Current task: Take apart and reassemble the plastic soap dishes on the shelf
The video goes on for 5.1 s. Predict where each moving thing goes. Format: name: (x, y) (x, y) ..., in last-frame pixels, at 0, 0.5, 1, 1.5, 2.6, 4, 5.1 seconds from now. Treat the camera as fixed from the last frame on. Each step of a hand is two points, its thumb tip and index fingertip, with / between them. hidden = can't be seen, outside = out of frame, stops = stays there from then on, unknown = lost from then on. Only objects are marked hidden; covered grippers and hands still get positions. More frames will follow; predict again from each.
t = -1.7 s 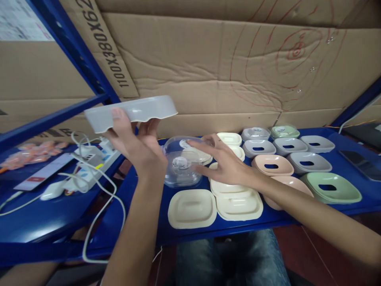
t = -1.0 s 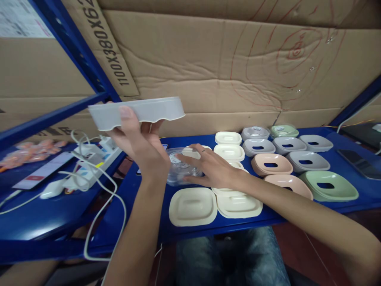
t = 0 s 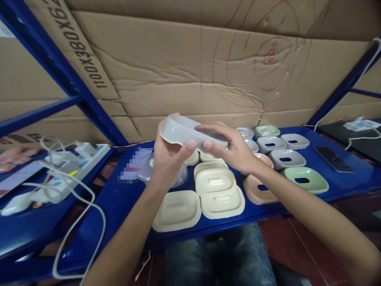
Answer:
gray slotted soap dish: (194, 133) (200, 136) (267, 106) (263, 110) (254, 114) (269, 148) (249, 150)
cream soap dish tray: hidden hidden (186, 121) (192, 135) (191, 142) stops
left hand: (197, 142)/(181, 116) (203, 138)/(191, 123) (200, 130)/(171, 112) (196, 139)/(192, 132) (190, 146)/(191, 142) (237, 212)/(234, 183) (236, 213)/(235, 185)
right hand: (200, 144)/(193, 129) (209, 139)/(199, 140) (285, 109)/(257, 107) (277, 121)/(258, 114) (267, 123)/(253, 117) (260, 155)/(268, 147) (254, 140)/(256, 133)

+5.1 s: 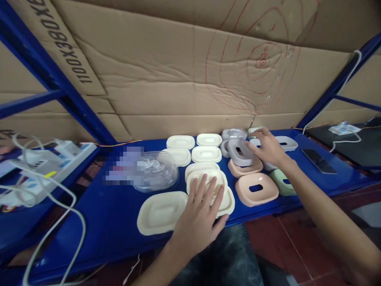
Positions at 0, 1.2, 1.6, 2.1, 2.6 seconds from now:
clear plastic lid: (234, 133) (232, 127) (232, 123) (225, 142) (246, 132)
gray slotted soap dish: (234, 137) (232, 132) (231, 129) (222, 153) (200, 136)
left hand: (225, 214)/(225, 187) (221, 211)/(224, 193) (226, 214)/(227, 189) (230, 164)/(214, 122) (212, 147)/(186, 121)
right hand: (245, 142)/(247, 135) (225, 129)/(240, 122) (225, 127)/(237, 117) (213, 152)/(218, 135) (262, 110)/(230, 126)

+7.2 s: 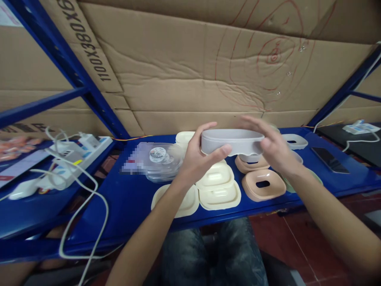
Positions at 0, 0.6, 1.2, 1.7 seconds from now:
gray slotted soap dish: (232, 142) (265, 119) (275, 147) (275, 147)

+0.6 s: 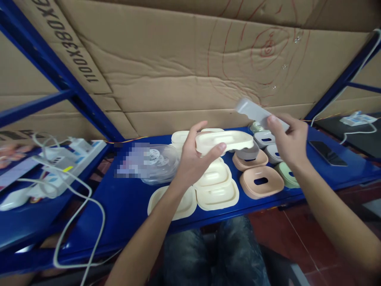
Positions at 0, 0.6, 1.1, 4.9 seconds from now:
gray slotted soap dish: (261, 115) (272, 143) (273, 143) (261, 135)
cream soap dish tray: (224, 141) (221, 140) (223, 141) (230, 127)
left hand: (228, 144)/(210, 123) (224, 140)/(208, 124) (226, 144)/(210, 126) (215, 137)/(216, 136)
right hand: (267, 119)/(259, 120) (274, 146)/(283, 140) (272, 139)/(276, 131) (251, 130)/(265, 119)

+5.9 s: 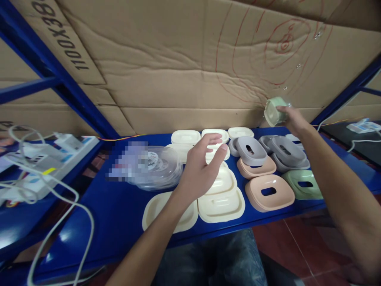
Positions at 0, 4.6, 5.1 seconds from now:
clear plastic lid: (272, 112) (283, 150) (208, 132)
green slotted soap dish: (276, 111) (278, 155) (254, 146)
left hand: (224, 145)/(225, 140) (268, 127)/(280, 137) unknown
right hand: (276, 105)/(273, 108) (262, 175)/(292, 121) (193, 154)/(202, 110)

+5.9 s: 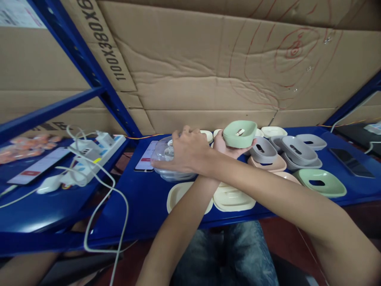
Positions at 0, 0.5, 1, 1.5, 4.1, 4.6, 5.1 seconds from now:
green slotted soap dish: (239, 133) (240, 133) (239, 133) (229, 125) hidden (319, 143) (321, 146)
cream soap dish tray: (240, 132) (240, 131) (240, 131) hidden (284, 127) stops
left hand: (227, 127)/(243, 120) (229, 126)/(244, 121) (229, 126)/(241, 120) (226, 122)/(238, 120) (234, 128)/(247, 132) stops
right hand: (147, 164)/(178, 140) (142, 165)/(175, 139) (137, 171)/(174, 151) (208, 121)/(213, 104) unknown

